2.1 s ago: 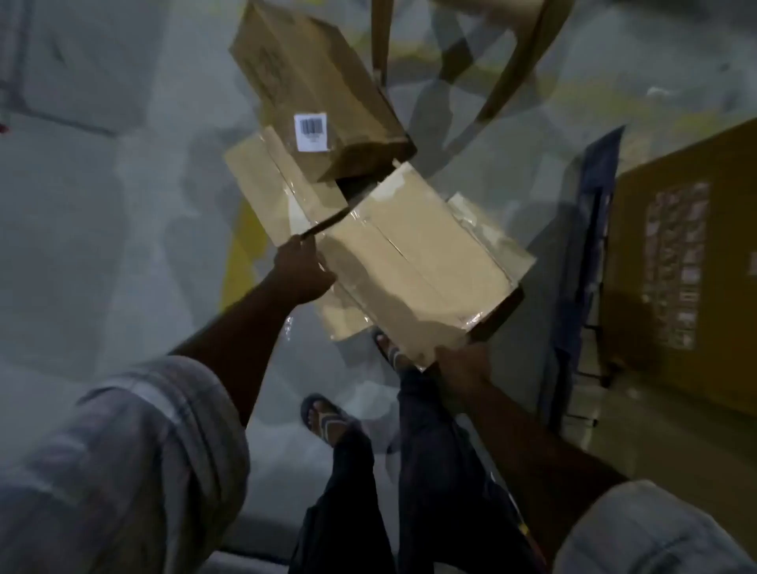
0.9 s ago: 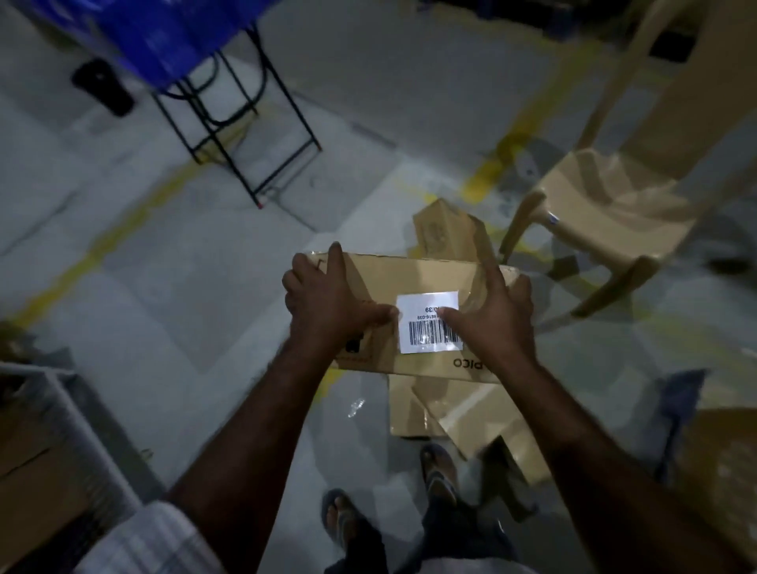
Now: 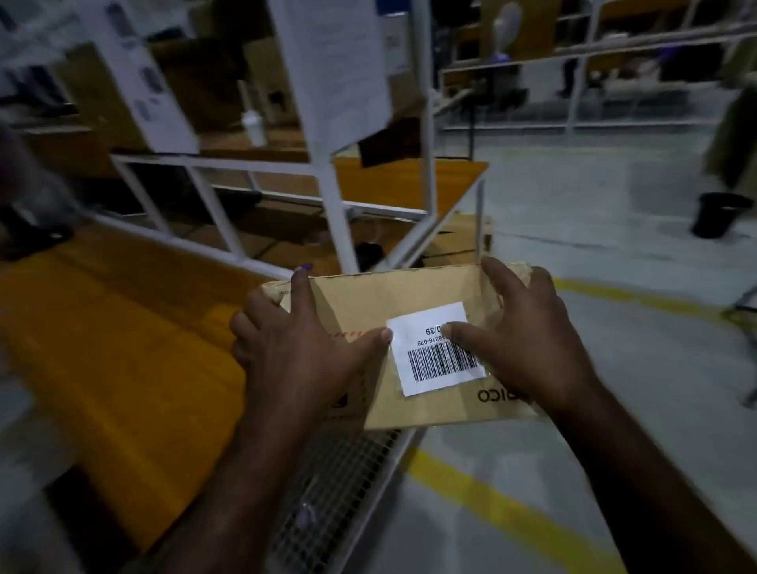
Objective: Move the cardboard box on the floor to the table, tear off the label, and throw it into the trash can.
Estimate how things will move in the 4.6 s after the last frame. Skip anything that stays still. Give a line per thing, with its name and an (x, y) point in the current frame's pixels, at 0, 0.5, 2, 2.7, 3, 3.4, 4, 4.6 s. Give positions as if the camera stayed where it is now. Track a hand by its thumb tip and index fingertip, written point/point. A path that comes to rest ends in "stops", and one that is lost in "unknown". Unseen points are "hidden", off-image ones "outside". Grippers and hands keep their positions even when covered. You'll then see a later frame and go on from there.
brown PICO cardboard box with clear tape: (402, 349) (250, 328) (210, 299) stops
large white barcode label (50-39): (435, 348) (285, 314) (206, 260) (203, 258) stops
left hand: (386, 326)/(301, 266) (231, 303)/(118, 272) (197, 251)/(192, 238) (192, 251)/(189, 243) (197, 242)/(195, 238) (205, 244)/(203, 244) (202, 242)/(200, 238) (201, 242)/(203, 244)
right hand: (442, 327)/(484, 255) (286, 292)/(309, 226) (207, 233)/(205, 241) (201, 234)/(198, 241) (201, 233)/(201, 238) (201, 221)/(200, 224) (208, 240)/(212, 238) (206, 232)/(208, 233)

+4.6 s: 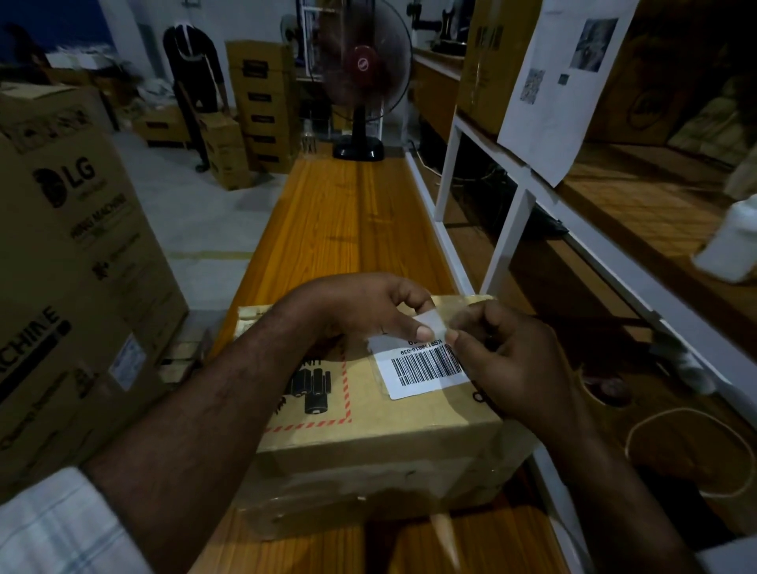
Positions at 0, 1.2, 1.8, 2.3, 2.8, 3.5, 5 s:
large white barcode label (50-39): (419, 356) (418, 359) (425, 360) (427, 322) (390, 266) (385, 262) (382, 261)
left hand: (433, 336)/(433, 336) (417, 347)/(420, 340) (413, 351)/(406, 345) (409, 316)/(411, 310) (370, 259)/(359, 260) (365, 254)/(358, 249) (364, 251)/(357, 247)
right hand: (451, 331)/(452, 334) (440, 346)/(444, 342) (449, 350)/(460, 351) (463, 328)/(458, 320) (394, 362)/(416, 353) (363, 316)/(396, 320) (360, 334)/(387, 338)

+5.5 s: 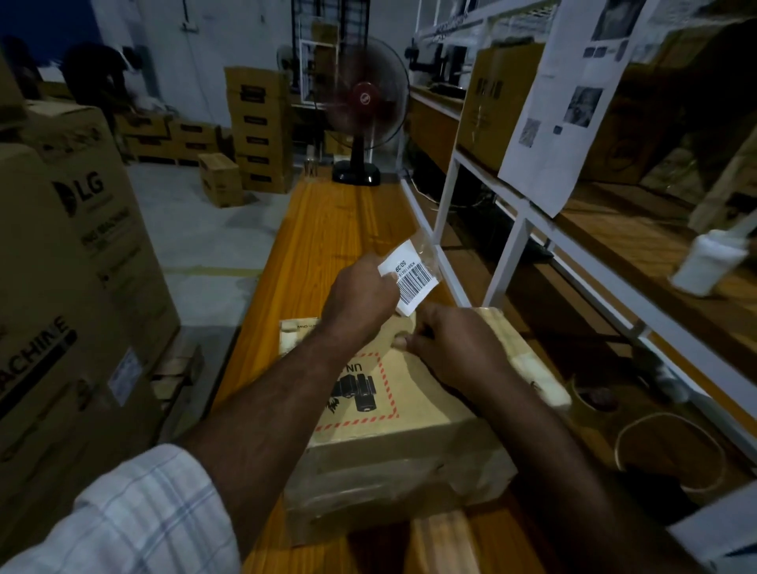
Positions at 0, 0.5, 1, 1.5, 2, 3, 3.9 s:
brown PICO cardboard box with clear tape: (405, 420) (405, 420) (402, 415) (374, 335) (357, 372) (369, 294) (370, 255)
large white barcode label (50-39): (408, 277) (410, 279) (350, 260) (289, 277) (295, 351) (330, 314) (270, 319)
left hand: (392, 268)/(383, 266) (394, 270)/(387, 265) (326, 255)/(339, 259) (258, 281)/(267, 272) (267, 347)/(268, 350) (309, 298)/(303, 291) (260, 301)/(253, 302)
right hand: (393, 339)/(419, 343) (416, 325)/(436, 328) (469, 359)/(497, 345) (453, 347)/(504, 297) (421, 404)/(474, 347) (399, 327)/(393, 324) (292, 295)/(293, 292)

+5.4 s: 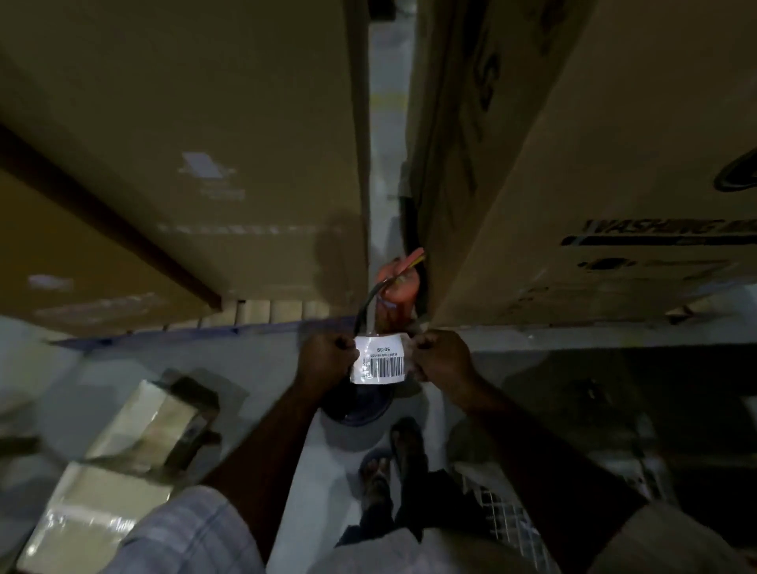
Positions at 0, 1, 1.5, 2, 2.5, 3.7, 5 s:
large white barcode label (50-39): (380, 359) (348, 386) (348, 386) hidden hidden hidden hidden
brown PICO cardboard box with pale tape stripe: (92, 521) (92, 521) (92, 521) (92, 521) (79, 533) outside outside
left hand: (355, 357)/(356, 356) (334, 383)/(332, 386) (227, 454)/(216, 460) outside (121, 564)/outside unknown
right hand: (410, 353)/(408, 356) (361, 373)/(362, 378) (240, 416)/(246, 416) (139, 503)/(146, 490) (104, 537)/(110, 502) unknown

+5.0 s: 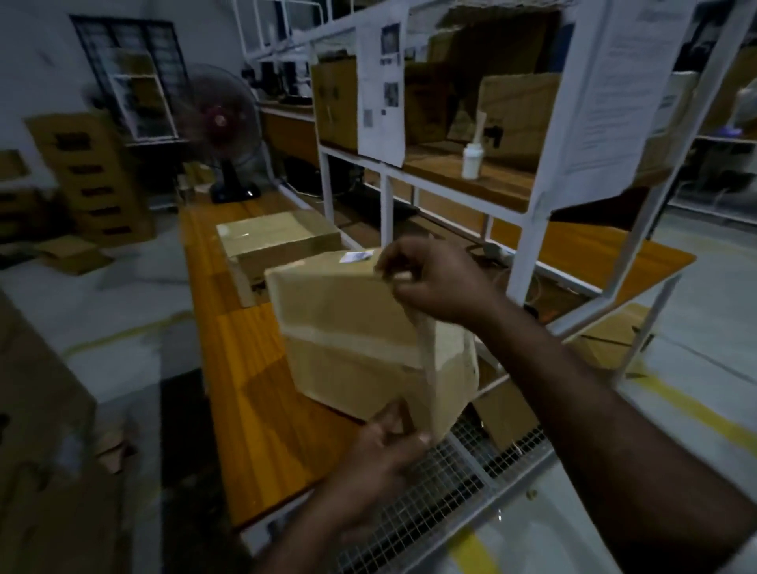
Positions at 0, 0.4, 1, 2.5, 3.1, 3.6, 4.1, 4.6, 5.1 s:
brown PICO cardboard box with pale tape stripe: (369, 341) (379, 323) stops
small white barcode label (P19): (356, 256) (383, 261) (373, 263) (371, 254) (373, 250) (347, 238) (328, 234) stops
left hand: (435, 433)/(406, 399) (374, 314)/(379, 306) (375, 258)/(347, 264) (364, 256)/(362, 257) (376, 261)/(370, 256) (341, 239)/(336, 241) (318, 235)/(315, 241) stops
right hand: (393, 282)/(378, 265) (429, 306)/(423, 299) (385, 258)/(389, 261) (369, 251)/(361, 239) (374, 259)/(373, 252) (379, 245)/(381, 244) (355, 263)/(368, 257) (350, 267)/(361, 263) (355, 277)/(369, 271)

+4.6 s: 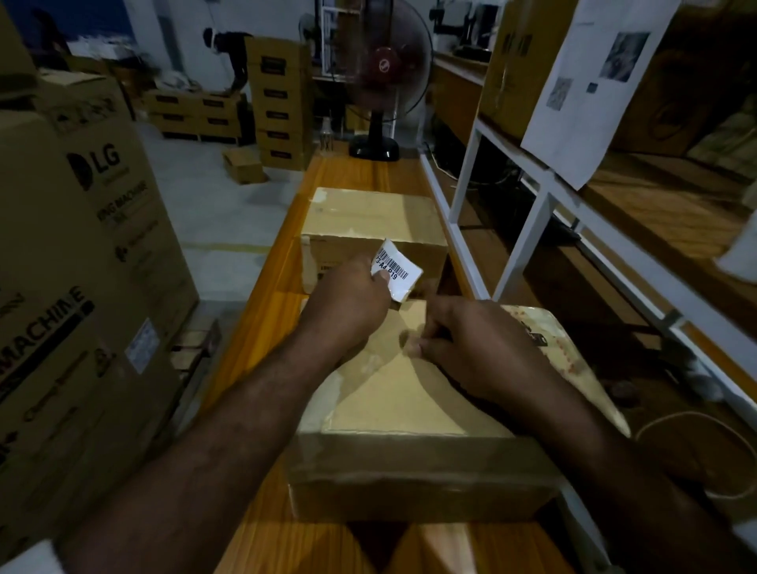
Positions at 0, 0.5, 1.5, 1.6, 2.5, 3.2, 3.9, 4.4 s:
brown PICO cardboard box with pale tape stripe: (435, 414) (435, 414) (435, 414) (435, 414) (424, 395) (400, 189) (395, 195) (395, 195)
small white barcode label (P19): (396, 271) (395, 273) (394, 273) (390, 271) (339, 295) (270, 95) (339, 205) (194, 310)
left hand: (383, 264)/(379, 268) (381, 267)/(377, 270) (380, 266)/(376, 266) (378, 263)/(374, 263) (328, 293)/(328, 285) (266, 105)/(273, 103) (329, 201)/(327, 194) (188, 324)/(196, 330)
right hand: (404, 343)/(425, 344) (399, 371)/(427, 373) (401, 339)/(398, 322) (373, 343)/(386, 315) (493, 316)/(511, 294) (478, 212)/(518, 154) (392, 222)/(392, 217) (207, 311)/(206, 302)

